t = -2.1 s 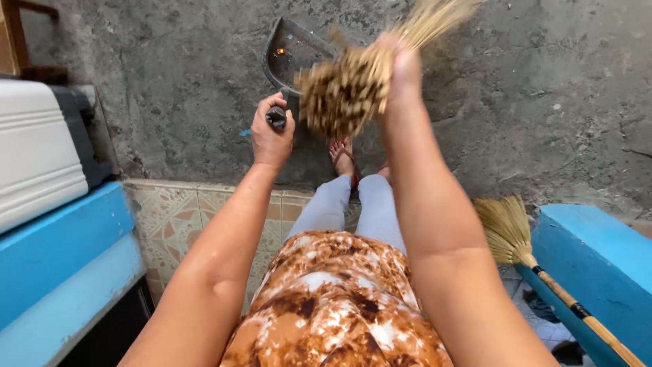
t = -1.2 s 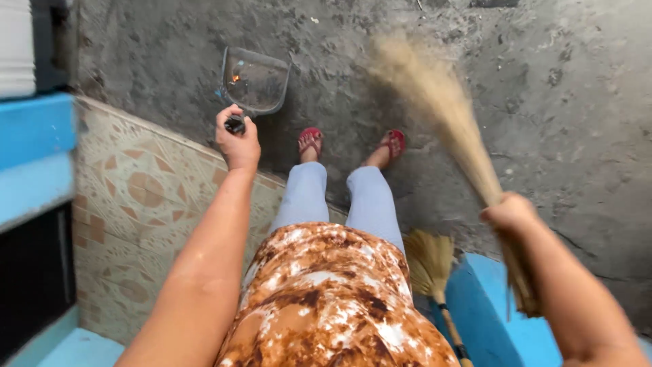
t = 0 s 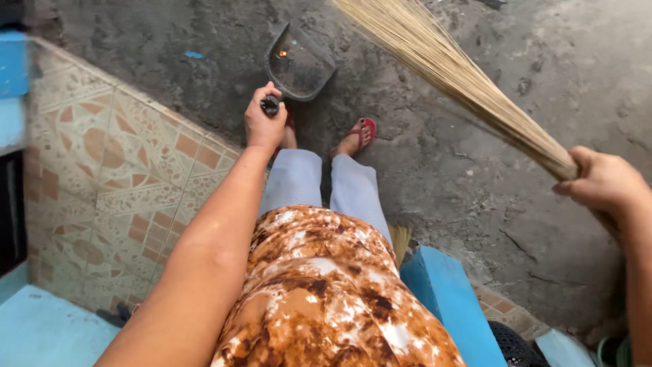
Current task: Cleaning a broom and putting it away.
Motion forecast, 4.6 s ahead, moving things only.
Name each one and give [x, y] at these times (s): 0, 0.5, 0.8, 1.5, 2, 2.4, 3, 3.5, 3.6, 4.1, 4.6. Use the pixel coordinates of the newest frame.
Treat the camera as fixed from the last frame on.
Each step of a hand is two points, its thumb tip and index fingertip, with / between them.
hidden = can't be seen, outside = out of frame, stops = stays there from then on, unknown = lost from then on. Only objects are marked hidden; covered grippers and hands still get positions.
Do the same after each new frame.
straw stick broom: [479, 92] [321, 61] [416, 58] [420, 48] [345, 80] [99, 62] outside [53, 6] outside outside outside
dark long-handled dustpan: [298, 66] [345, 43] [342, 52] [322, 56] [332, 45] [329, 49] [329, 49] [329, 49] [329, 49] [329, 49] hidden
left hand: [282, 104]/[276, 92] [301, 89]/[293, 72] [281, 90]/[269, 76] [251, 96]/[237, 84] [282, 84]/[259, 62] [190, 128]/[174, 112] [141, 147]/[125, 138] [88, 94]/[77, 85] [83, 80]/[72, 73] outside outside
right hand: [557, 190]/[565, 170] [373, 131]/[386, 112] [438, 123]/[451, 110] [422, 96]/[430, 99] [362, 164]/[355, 147] [125, 112]/[139, 104] [178, 20]/[190, 34] [89, 16]/[101, 29] outside outside outside

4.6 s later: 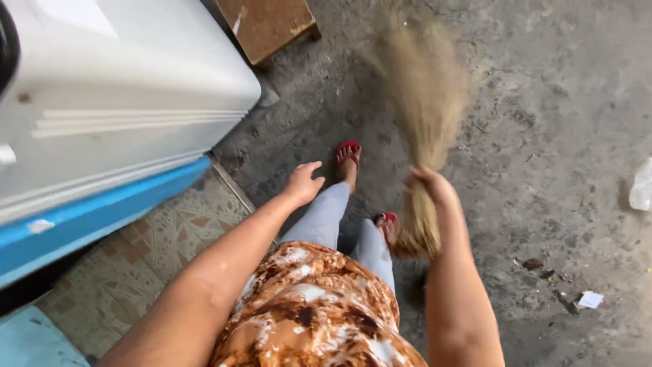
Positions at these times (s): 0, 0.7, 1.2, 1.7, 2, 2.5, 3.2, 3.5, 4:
straw stick broom: [428, 138] [458, 82] outside outside outside outside outside outside outside
left hand: [322, 178]/[319, 162] [323, 127]/[320, 112] [312, 92]/[303, 85] [288, 44]/[277, 45] [262, 39]/[264, 38] outside outside outside outside
right hand: [416, 168]/[414, 175] [424, 124]/[425, 130] outside outside outside outside outside outside outside

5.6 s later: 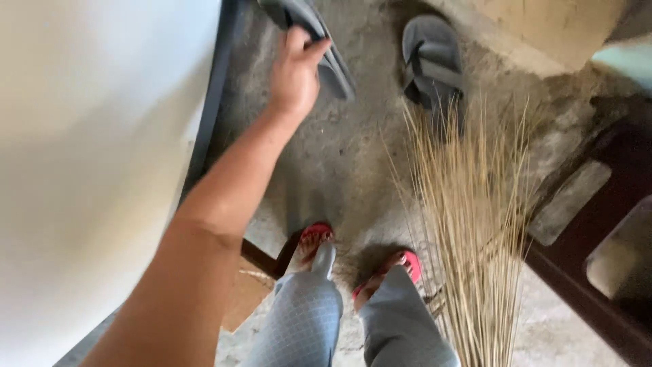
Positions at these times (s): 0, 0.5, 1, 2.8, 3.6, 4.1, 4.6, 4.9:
straw stick broom: hidden hidden [564, 355] outside hidden hidden hidden outside
gray flip-flop: [433, 71] [433, 71] [433, 71] [433, 71] [442, 88] [375, 33] [353, 57] [353, 57]
left hand: [313, 58]/[328, 45] [399, 65]/[404, 47] [388, 115]/[367, 95] [419, 171]/[406, 129] [431, 109]/[424, 98] [362, 42]/[350, 29] [289, 239]/[268, 219] [252, 317]/[240, 284]

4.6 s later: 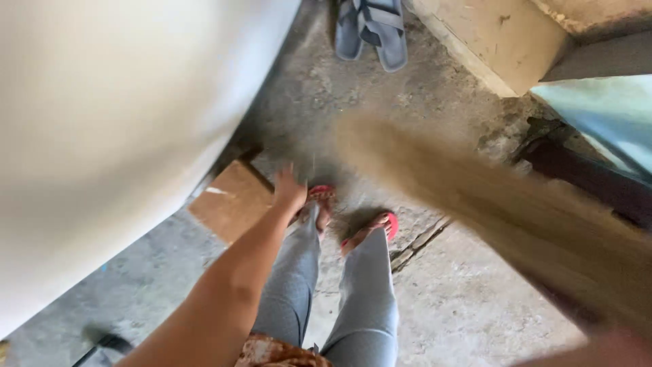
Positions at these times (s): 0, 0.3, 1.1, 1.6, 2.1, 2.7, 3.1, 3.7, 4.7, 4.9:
straw stick broom: [509, 219] [477, 231] [541, 303] outside [315, 326] outside outside outside outside outside
left hand: [306, 178]/[292, 161] [279, 224]/[273, 198] [320, 257]/[335, 240] outside [320, 349]/[305, 333] [275, 340]/[278, 300] [267, 309]/[275, 277] [267, 324]/[280, 292] [264, 363]/[280, 338] [274, 366]/[289, 342]
right hand: [611, 197]/[648, 186] [504, 239]/[526, 245] [547, 303]/[561, 322] outside outside outside outside outside outside outside

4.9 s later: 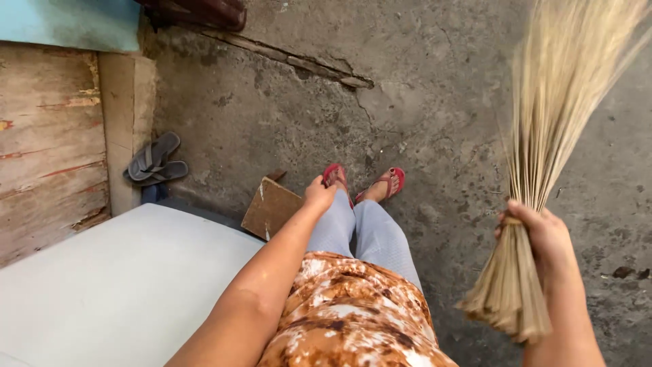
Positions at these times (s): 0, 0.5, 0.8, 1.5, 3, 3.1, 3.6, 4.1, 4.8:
straw stick broom: [535, 168] [325, 28] outside [428, 99] [540, 228] [491, 217] [588, 223] outside outside
left hand: [334, 186]/[319, 175] [304, 103]/[294, 99] [267, 92]/[260, 87] [303, 66]/[297, 55] [424, 114]/[419, 90] [427, 115]/[422, 91] [522, 164]/[500, 148] [504, 8]/[509, 30] outside
right hand: [505, 201]/[500, 204] [310, 68]/[311, 75] [305, 9]/[303, 27] [414, 129]/[406, 134] [499, 280]/[493, 278] [473, 279]/[467, 277] [549, 276]/[554, 268] [503, 88]/[476, 82] outside

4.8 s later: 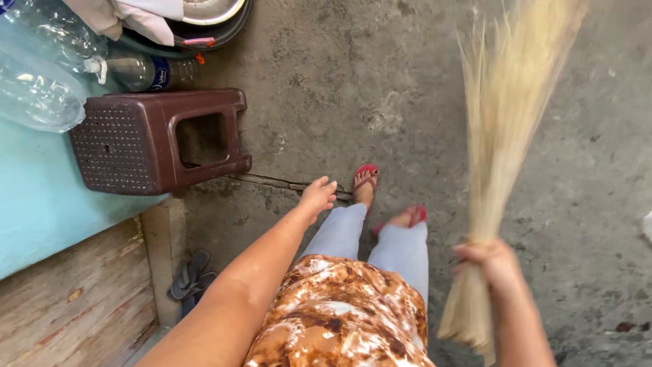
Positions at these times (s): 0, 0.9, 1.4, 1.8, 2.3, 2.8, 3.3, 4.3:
straw stick broom: [494, 183] [510, 31] outside outside outside outside outside outside
left hand: [334, 183]/[326, 178] [374, 91]/[363, 87] [353, 31]/[344, 28] outside outside outside outside outside
right hand: [455, 247]/[461, 238] [495, 102]/[495, 101] [534, 4]/[539, 9] outside outside outside outside outside

